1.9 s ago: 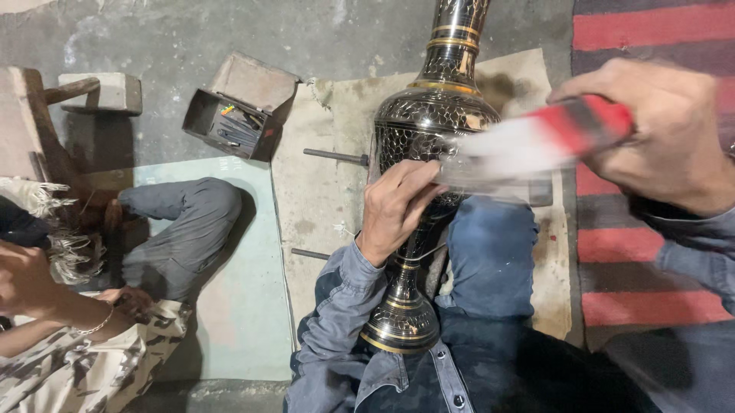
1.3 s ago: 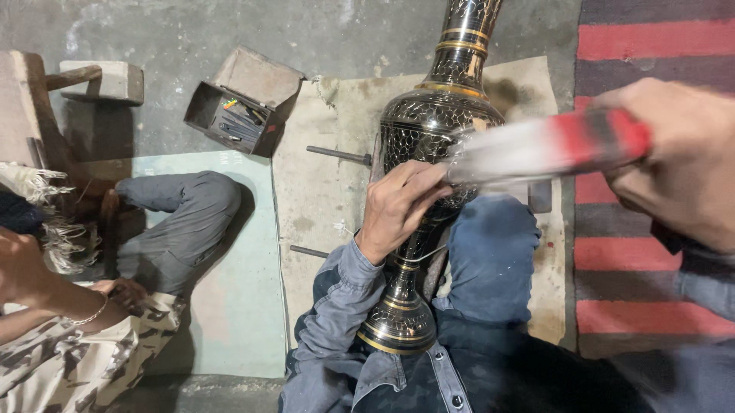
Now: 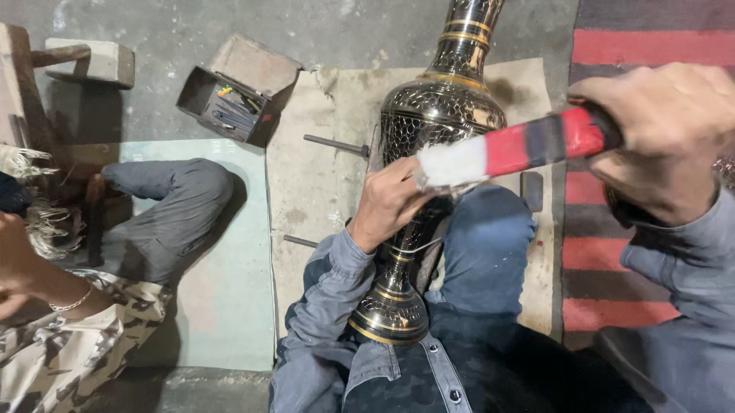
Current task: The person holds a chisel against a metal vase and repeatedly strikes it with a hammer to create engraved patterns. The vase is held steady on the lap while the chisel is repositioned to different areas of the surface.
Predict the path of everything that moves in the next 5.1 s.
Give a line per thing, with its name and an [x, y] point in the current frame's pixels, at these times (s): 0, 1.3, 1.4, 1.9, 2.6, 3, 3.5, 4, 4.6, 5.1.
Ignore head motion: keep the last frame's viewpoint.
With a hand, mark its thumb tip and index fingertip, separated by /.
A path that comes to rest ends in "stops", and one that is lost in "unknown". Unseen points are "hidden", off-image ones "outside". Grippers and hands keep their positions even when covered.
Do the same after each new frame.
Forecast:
red and black taped striking stick with white tip: [528, 145] [533, 179] [510, 166] [529, 156] [531, 136] [533, 126] [489, 137] [472, 134] [433, 157] [445, 153]
metal chisel with red band: hidden hidden hidden hidden [382, 156] [402, 173] hidden hidden hidden hidden
left hand: [442, 189]/[448, 167] [432, 194]/[439, 170] [431, 192]/[439, 171] [432, 187]/[435, 165] [404, 175]/[394, 144] [416, 174]/[408, 154] [416, 183]/[409, 166] [393, 192]/[390, 176] [384, 207]/[382, 191] [395, 195]/[391, 188]
right hand: [567, 118]/[581, 105] [526, 165]/[557, 130] [561, 159]/[585, 131] [573, 159]/[593, 132] [490, 225]/[505, 202] [544, 134]/[574, 110] [552, 145]/[550, 110] [522, 148]/[517, 113] [523, 161]/[519, 124] [539, 171]/[534, 132]

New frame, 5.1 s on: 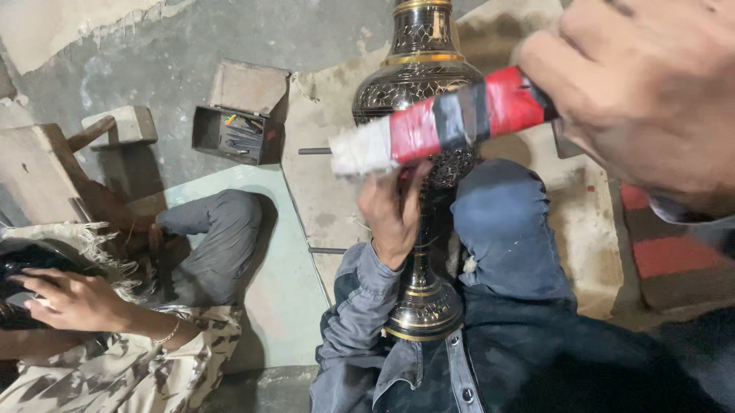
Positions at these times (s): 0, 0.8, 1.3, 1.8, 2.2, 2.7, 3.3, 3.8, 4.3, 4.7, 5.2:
red and black taped striking stick with white tip: [450, 122] [435, 145] [414, 146] [391, 158] [411, 147] [444, 126] [401, 176] [387, 191] [381, 165] [425, 162] [462, 195]
left hand: [419, 173]/[412, 167] [397, 193]/[405, 177] [398, 178]/[391, 169] [391, 173]/[380, 165] [389, 174]/[382, 167] [391, 175]/[380, 165] [386, 183]/[367, 158] [383, 170]/[366, 160] [389, 173]/[370, 159] [394, 181]/[385, 164] [394, 177]/[384, 165]
right hand: [564, 112]/[545, 71] [529, 117]/[505, 86] [505, 103]/[480, 76] [487, 105]/[473, 81] [490, 109]/[496, 86] [538, 103]/[540, 83] [477, 130]/[454, 107] [463, 140]/[453, 118] [453, 129]/[435, 111] [488, 129]/[459, 95] [537, 118]/[537, 118]

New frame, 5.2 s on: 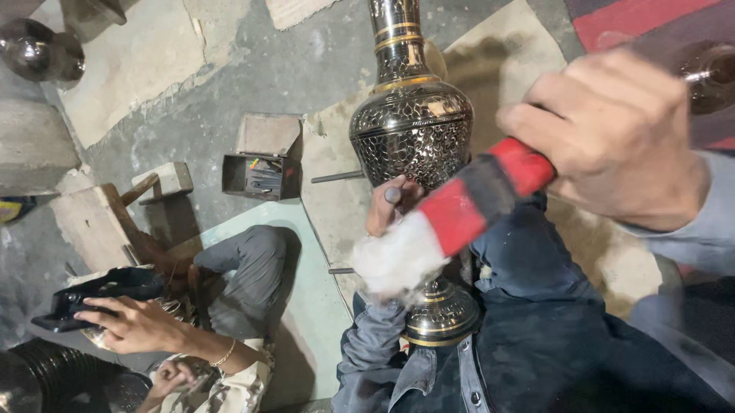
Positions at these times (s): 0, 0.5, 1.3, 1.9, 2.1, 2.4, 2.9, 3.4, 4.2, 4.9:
red and black taped striking stick with white tip: [469, 204] [556, 178] outside outside outside outside [562, 11] [579, 12] outside outside
metal chisel with red band: [395, 197] [334, 170] [459, 82] [467, 85] [471, 83] [473, 86] [465, 97] [452, 110] [454, 87] [455, 91]
left hand: [408, 198]/[397, 188] [363, 166]/[333, 148] [470, 109]/[452, 62] [475, 112]/[461, 69] [477, 112]/[463, 71] [476, 114]/[463, 68] [474, 117]/[468, 68] [465, 118]/[456, 75] [465, 109]/[445, 66] [467, 112]/[451, 68]
right hand: [530, 123]/[527, 122] [546, 173]/[551, 165] outside [576, 2]/outside [567, 4]/outside outside [596, 9]/outside outside outside outside

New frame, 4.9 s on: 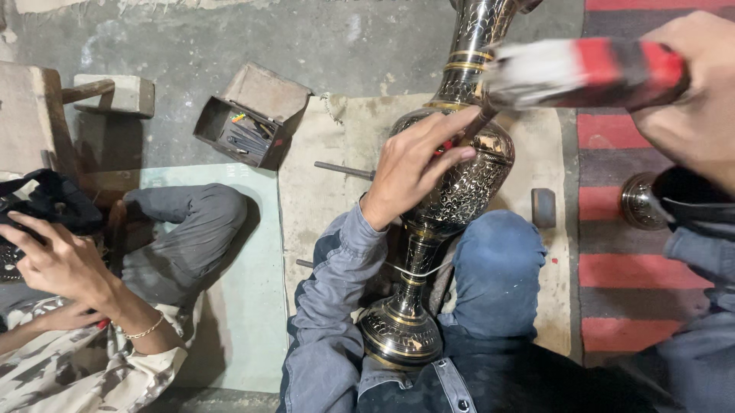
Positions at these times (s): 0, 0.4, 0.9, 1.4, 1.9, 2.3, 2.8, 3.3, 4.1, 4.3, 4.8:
red and black taped striking stick with white tip: [597, 73] [566, 77] [662, 49] [618, 59] [605, 53] [592, 78] [608, 111] [669, 54] [544, 166] [534, 230] [542, 115]
metal chisel with red band: [469, 132] [473, 134] [477, 128] [480, 128] [483, 128] [477, 130] [461, 128] [473, 120] [383, 101] [395, 111] [424, 147]
left hand: [470, 155]/[474, 110] [473, 158]/[477, 112] [473, 157]/[477, 111] [473, 158]/[473, 118] [477, 156]/[484, 112] [477, 154]/[486, 110] [469, 149]/[475, 103] [468, 147]/[474, 104] [414, 124]/[402, 94] [419, 140]/[410, 108] [441, 153]/[422, 120]
right hand: [608, 80]/[620, 74] [580, 80]/[605, 63] [585, 88]/[601, 74] [578, 87]/[601, 75] [598, 74]/[626, 55] [617, 95]/[635, 71] [646, 109]/[664, 107] [589, 74]/[613, 52] [567, 183]/[566, 167] [512, 238]/[516, 225] [557, 134]/[574, 117]

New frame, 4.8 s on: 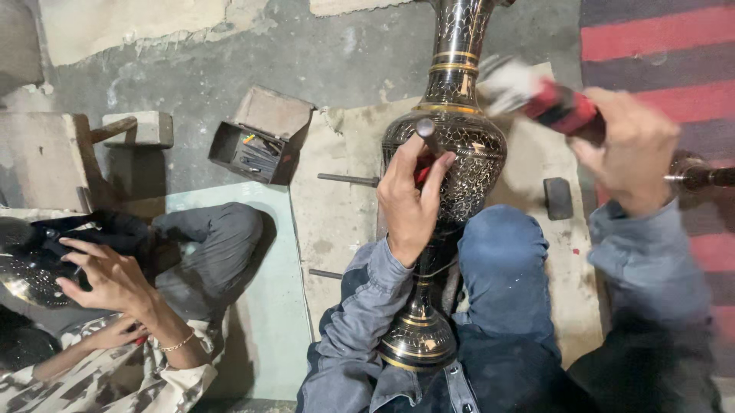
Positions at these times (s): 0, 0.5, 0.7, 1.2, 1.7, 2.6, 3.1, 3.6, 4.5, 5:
red and black taped striking stick with white tip: [549, 103] [527, 33] [546, 36] [486, 63] [467, 78] [594, 72] [684, 67] [682, 55] [588, 80] [644, 50]
metal chisel with red band: [427, 149] [420, 147] [421, 148] [423, 155] [426, 152] [431, 131] [481, 140] [494, 143] stops
left hand: [445, 152]/[422, 122] [443, 157]/[420, 130] [442, 159]/[418, 130] [443, 161]/[423, 135] [446, 160]/[423, 131] [446, 162]/[431, 119] [480, 170]/[481, 122] [488, 171]/[492, 126] stops
right hand: [567, 121]/[583, 102] [551, 69]/[560, 53] [544, 77]/[546, 54] [554, 97]/[538, 66] [550, 83]/[534, 48] [522, 225]/[523, 207] [607, 102]/[649, 60] [606, 101]/[627, 84] [593, 92]/[614, 81] [593, 90]/[614, 76]

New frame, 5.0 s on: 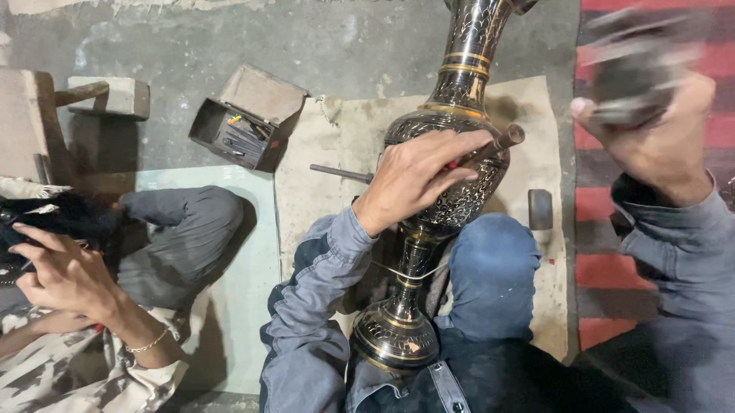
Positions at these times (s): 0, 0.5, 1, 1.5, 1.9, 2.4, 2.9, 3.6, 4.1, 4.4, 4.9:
red and black taped striking stick with white tip: [634, 75] [652, 71] [589, 80] [635, 61] [577, 84] [581, 80] [657, 56] [568, 88] [627, 87] [624, 125] [548, 173]
metal chisel with red band: [487, 149] [488, 139] [482, 141] [479, 135] [480, 137] [479, 136] [480, 135] [474, 143] [484, 144] [490, 146] [406, 127]
left hand: [476, 176]/[487, 132] [477, 171]/[485, 125] [474, 168]/[482, 123] [472, 166]/[476, 122] [474, 166]/[477, 124] [471, 165]/[475, 122] [473, 165]/[477, 122] [473, 166]/[478, 123] [477, 166]/[486, 123] [477, 167]/[491, 129] [430, 139]/[421, 109]
right hand: [583, 108]/[604, 96] [572, 102]/[597, 88] [588, 87]/[616, 70] [575, 104]/[606, 87] [571, 99]/[593, 83] [574, 92]/[597, 77] [571, 94]/[596, 79] [569, 104]/[594, 82] [606, 111]/[619, 95] [626, 127]/[636, 120] [561, 181]/[569, 174]

